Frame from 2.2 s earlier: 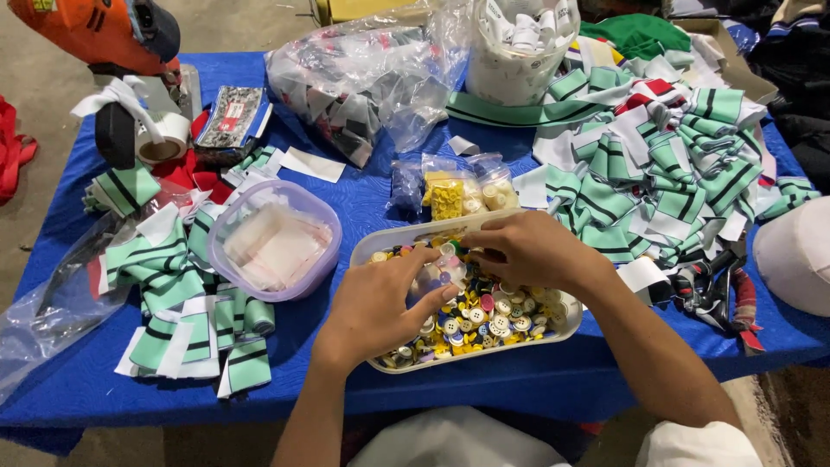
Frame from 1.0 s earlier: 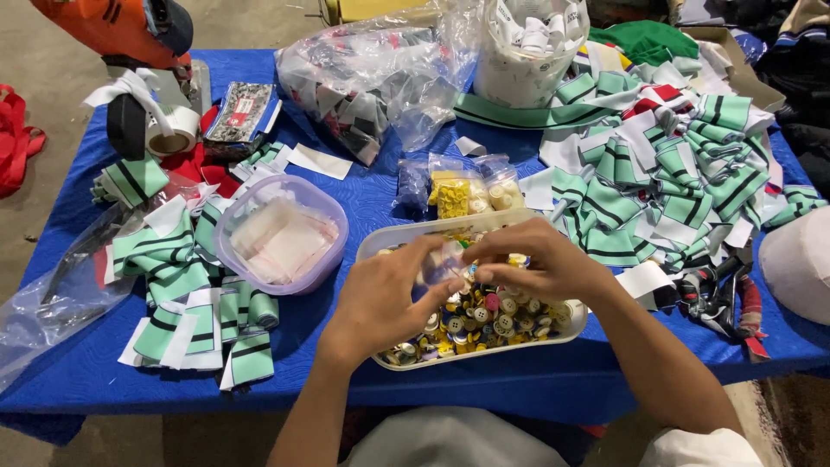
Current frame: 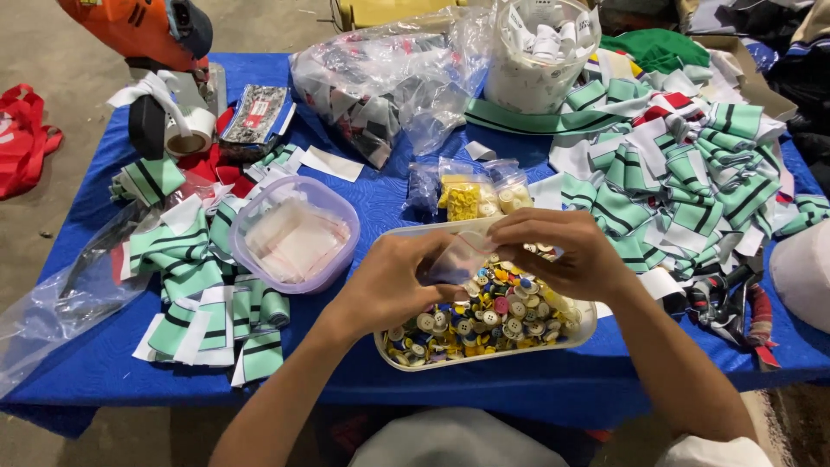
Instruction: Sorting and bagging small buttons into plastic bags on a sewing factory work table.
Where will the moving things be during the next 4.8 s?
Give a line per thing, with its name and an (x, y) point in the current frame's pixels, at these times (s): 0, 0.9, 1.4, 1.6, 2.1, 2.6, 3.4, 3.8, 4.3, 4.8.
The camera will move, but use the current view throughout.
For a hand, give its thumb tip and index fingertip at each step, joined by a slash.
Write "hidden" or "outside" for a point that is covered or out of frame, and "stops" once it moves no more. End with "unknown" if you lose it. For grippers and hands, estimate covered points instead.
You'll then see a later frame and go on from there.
small clear zip bag of blue buttons: (456, 258) (463, 218) (453, 221) (450, 221) (446, 225) (444, 227) (453, 235) (452, 240) (457, 248) (461, 252)
left hand: (465, 298)/(468, 256) (481, 260)/(476, 214) (477, 254)/(466, 222) (479, 248)/(469, 220) (471, 242)/(457, 232) (470, 241)/(470, 212) (477, 250)/(482, 226) (473, 254)/(476, 231) (466, 263)/(477, 241) (473, 274)/(476, 247)
right hand: (506, 249)/(487, 246) (484, 279)/(465, 265) (494, 249)/(465, 238) (493, 239)/(461, 226) (491, 274)/(472, 272) (482, 272)/(470, 267) (484, 282)/(467, 272) (491, 257)/(477, 259) (495, 236)/(481, 232) (495, 234)/(483, 232)

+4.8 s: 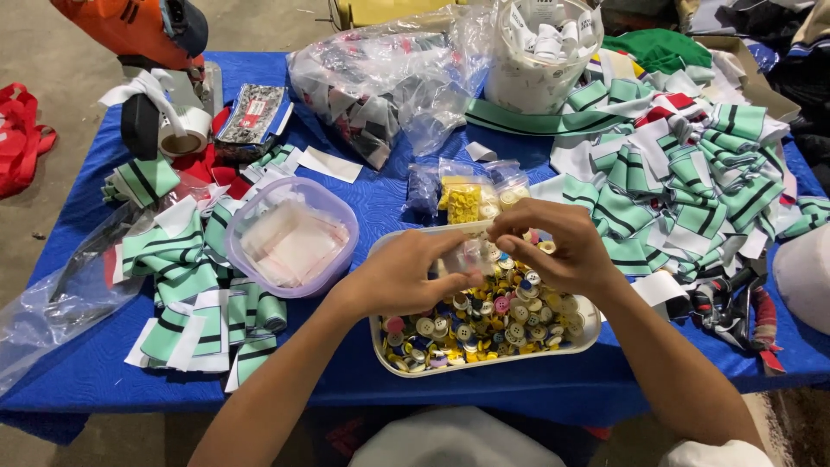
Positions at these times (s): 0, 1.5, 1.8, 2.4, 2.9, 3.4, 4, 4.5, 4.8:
small clear zip bag of blue buttons: (464, 257) (451, 244) (452, 243) (451, 244) (454, 245) (454, 248) (459, 258) (458, 247) (463, 247)
left hand: (476, 279)/(480, 251) (469, 247)/(462, 259) (472, 248)/(463, 260) (470, 248)/(466, 259) (473, 250)/(470, 258) (475, 253)/(468, 258) (484, 269)/(468, 261) (477, 279)/(481, 230) (462, 283)/(478, 244)
right hand: (499, 238)/(487, 236) (498, 243)/(473, 249) (496, 252)/(469, 248) (500, 256)/(474, 248) (494, 256)/(475, 254) (500, 244)/(480, 243) (498, 248)/(484, 240) (487, 252)/(471, 248) (496, 242)/(487, 242)

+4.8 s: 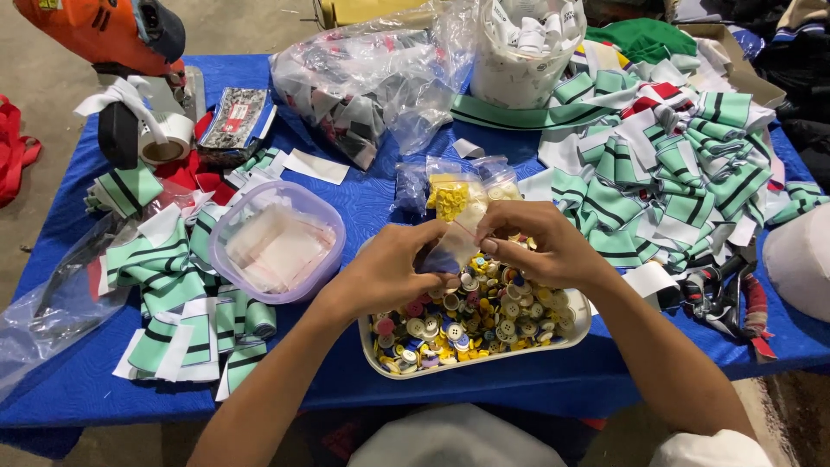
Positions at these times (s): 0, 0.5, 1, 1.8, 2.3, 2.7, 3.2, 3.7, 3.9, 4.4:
small clear zip bag of blue buttons: (450, 246) (452, 242) (452, 238) (453, 232) (444, 220) (435, 238) (436, 240) (449, 250) (446, 253) (421, 223)
left hand: (450, 282)/(465, 243) (456, 276)/(457, 256) (458, 278)/(458, 249) (453, 266)/(462, 240) (455, 253)/(454, 214) (467, 257)/(451, 240) (463, 251)/(456, 245) (471, 265)/(471, 246) (469, 265)/(474, 245) (445, 216)/(445, 220)
right hand: (482, 240)/(473, 240) (483, 241)/(472, 239) (485, 234)/(473, 233) (485, 236)/(469, 231) (499, 228)/(477, 196) (513, 247)/(492, 245) (516, 270)/(487, 265) (483, 244)/(466, 239) (481, 243)/(460, 239) (445, 323)/(422, 292)

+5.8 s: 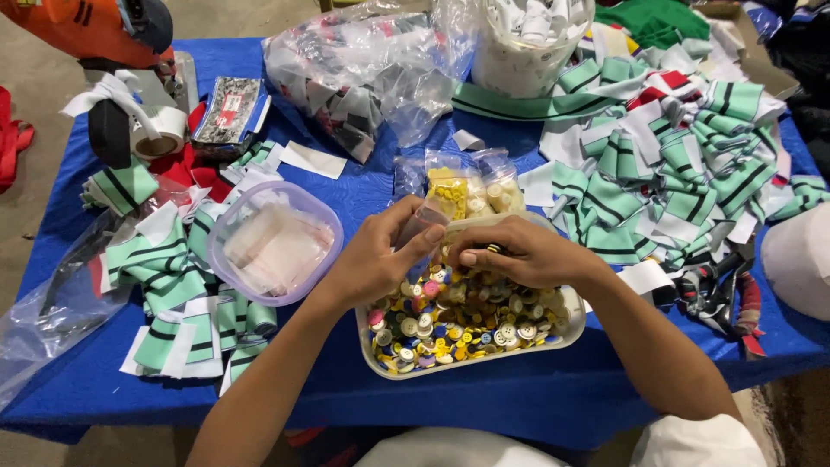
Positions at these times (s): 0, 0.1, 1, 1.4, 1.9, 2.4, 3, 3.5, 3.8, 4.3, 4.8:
small clear zip bag of blue buttons: (420, 231) (420, 230) (423, 238) (423, 238) (434, 245) (429, 241) (422, 238) (424, 238) (427, 240) (437, 255) (433, 247)
left hand: (445, 231)/(445, 230) (447, 232)/(448, 231) (447, 239)/(447, 238) (446, 241)/(452, 236) (456, 255)/(457, 236) (454, 252)/(454, 239) (447, 245)/(454, 227) (447, 245)/(454, 229) (450, 247)/(454, 230) (461, 271)/(460, 248) (458, 260)/(459, 243)
right hand: (457, 254)/(441, 261) (458, 256)/(446, 262) (474, 250)/(448, 248) (474, 253)/(458, 260) (483, 238)/(476, 224) (488, 211)/(471, 209) (465, 257)/(452, 260) (467, 260)/(462, 256) (465, 257)/(464, 256) (467, 251)/(454, 248) (465, 317)/(461, 256)

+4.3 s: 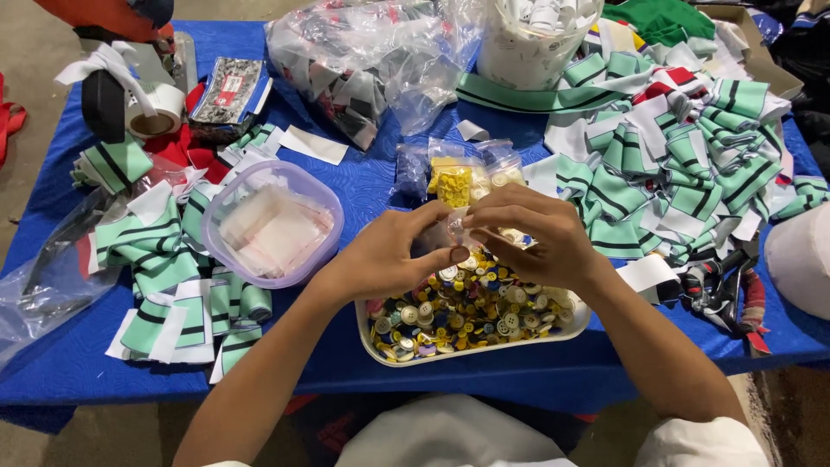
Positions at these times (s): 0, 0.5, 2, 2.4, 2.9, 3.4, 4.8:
small clear zip bag of blue buttons: (442, 236) (438, 229) (431, 222) stops
left hand: (467, 253)/(465, 231) (464, 241)/(464, 226) (458, 234)/(457, 221) (455, 233)/(456, 223) (455, 234)/(456, 224) (456, 237)/(455, 227) (456, 229)/(461, 210)
right hand: (473, 234)/(460, 228) (469, 302)/(465, 242) (484, 243)/(454, 228) (475, 243)/(468, 231) (481, 231)/(457, 227) (481, 235)/(462, 217) (462, 283)/(442, 267)

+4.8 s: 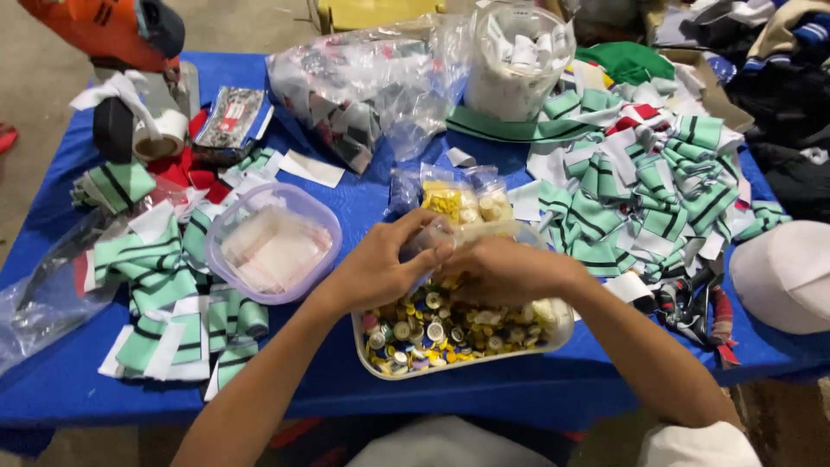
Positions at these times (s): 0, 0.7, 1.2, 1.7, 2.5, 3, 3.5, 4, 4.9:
small clear zip bag of blue buttons: (427, 241) (428, 241) (427, 241) (430, 241) (439, 249) (438, 250) (431, 243) (429, 243) (443, 249)
left hand: (450, 247)/(454, 230) (450, 251)/(453, 235) (448, 246)/(449, 234) (450, 249)/(451, 235) (455, 263)/(455, 243) (454, 263)/(456, 244) (454, 258)/(454, 237) (453, 254)/(454, 239) (450, 279)/(458, 246)
right hand: (455, 299)/(435, 284) (463, 258)/(437, 265) (483, 243)/(441, 247) (494, 234)/(447, 229) (477, 231)/(459, 215) (479, 234)/(468, 231) (466, 273)/(462, 270) (473, 248)/(463, 240) (476, 246)/(465, 240)

